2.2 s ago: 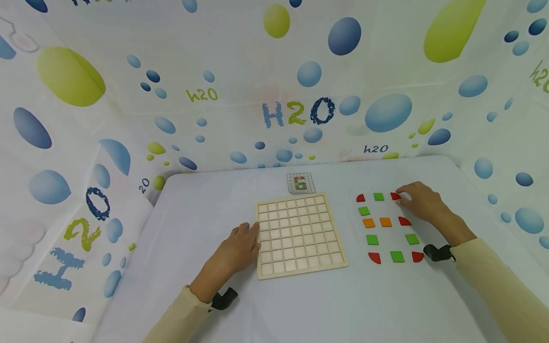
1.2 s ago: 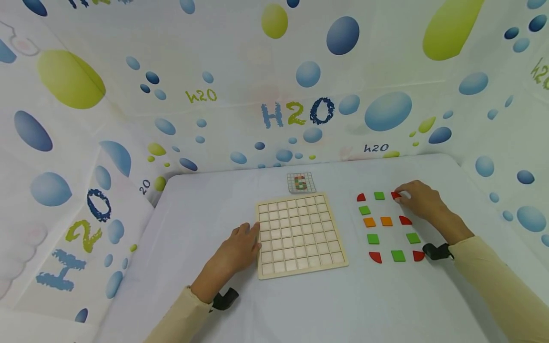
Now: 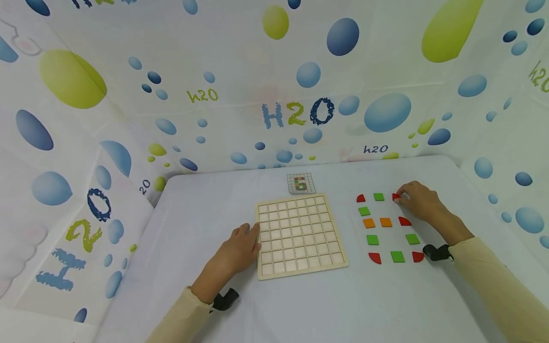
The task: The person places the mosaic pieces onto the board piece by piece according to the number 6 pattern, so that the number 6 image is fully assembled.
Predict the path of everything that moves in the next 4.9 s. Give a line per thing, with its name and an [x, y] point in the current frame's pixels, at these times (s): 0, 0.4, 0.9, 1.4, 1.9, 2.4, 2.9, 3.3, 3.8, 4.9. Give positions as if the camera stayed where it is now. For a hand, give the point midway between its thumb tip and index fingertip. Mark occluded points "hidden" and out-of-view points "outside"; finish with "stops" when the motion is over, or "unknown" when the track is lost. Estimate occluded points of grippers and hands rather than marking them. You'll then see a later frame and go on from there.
red quarter-circle mosaic piece: [396, 196] [395, 196] [386, 191] [372, 190] [358, 191] [340, 194] [331, 197] [325, 199] [316, 203] [304, 209]
right hand: [391, 199] [389, 198] [380, 194] [366, 193] [353, 194] [334, 197] [325, 200] [319, 202] [309, 207] [296, 212]

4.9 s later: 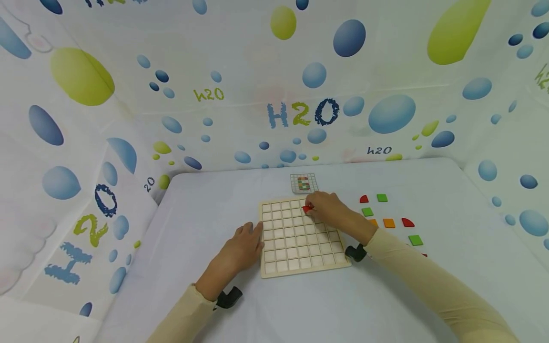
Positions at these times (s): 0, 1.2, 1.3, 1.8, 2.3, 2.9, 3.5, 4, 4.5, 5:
right hand: [300, 212] [298, 214] [298, 214] [297, 214] [305, 203] [323, 197] [339, 194] [356, 189] [369, 192] [376, 196]

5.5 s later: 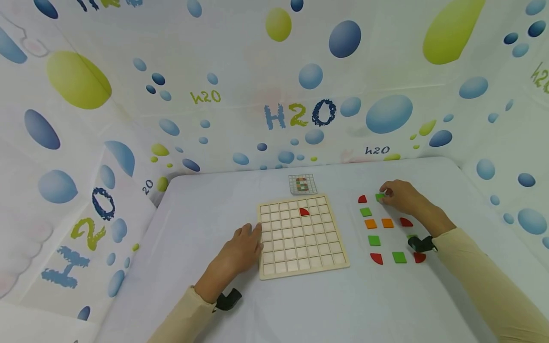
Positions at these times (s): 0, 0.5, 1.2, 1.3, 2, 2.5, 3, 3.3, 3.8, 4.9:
green square mosaic piece: [380, 197] [380, 197] [379, 197] [378, 197] [362, 195] [350, 196] [336, 199] [330, 200] [322, 202] [303, 207]
right hand: [373, 198] [372, 199] [372, 199] [371, 199] [355, 196] [343, 199] [331, 202] [325, 203] [316, 204] [296, 209]

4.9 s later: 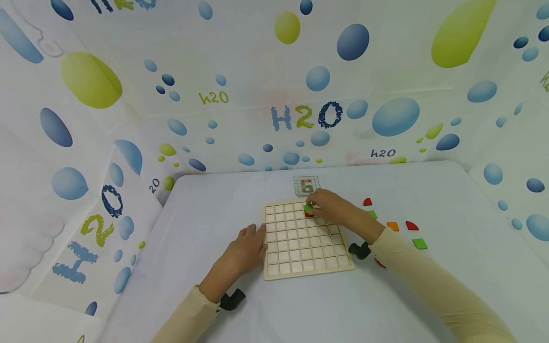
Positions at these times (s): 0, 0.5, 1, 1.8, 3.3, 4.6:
right hand: [301, 210] [295, 214] [293, 215] [292, 216] [300, 209] [346, 197]

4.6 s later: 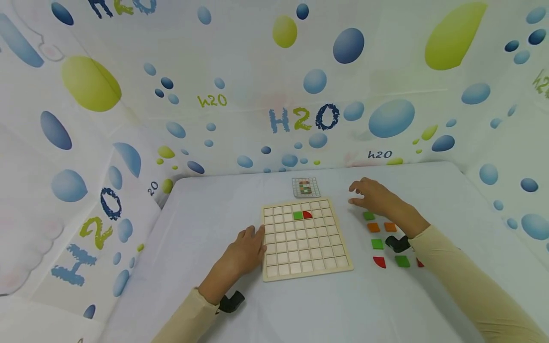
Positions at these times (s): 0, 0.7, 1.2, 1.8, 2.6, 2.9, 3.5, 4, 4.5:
red quarter-circle mosaic piece: [365, 203] [365, 203] [365, 203] [365, 203] [364, 202] [361, 201] [347, 200] [332, 201] [318, 203]
right hand: [344, 198] [357, 199] [358, 202] [357, 204] [356, 205] [354, 204] [341, 203] [326, 204] [311, 205]

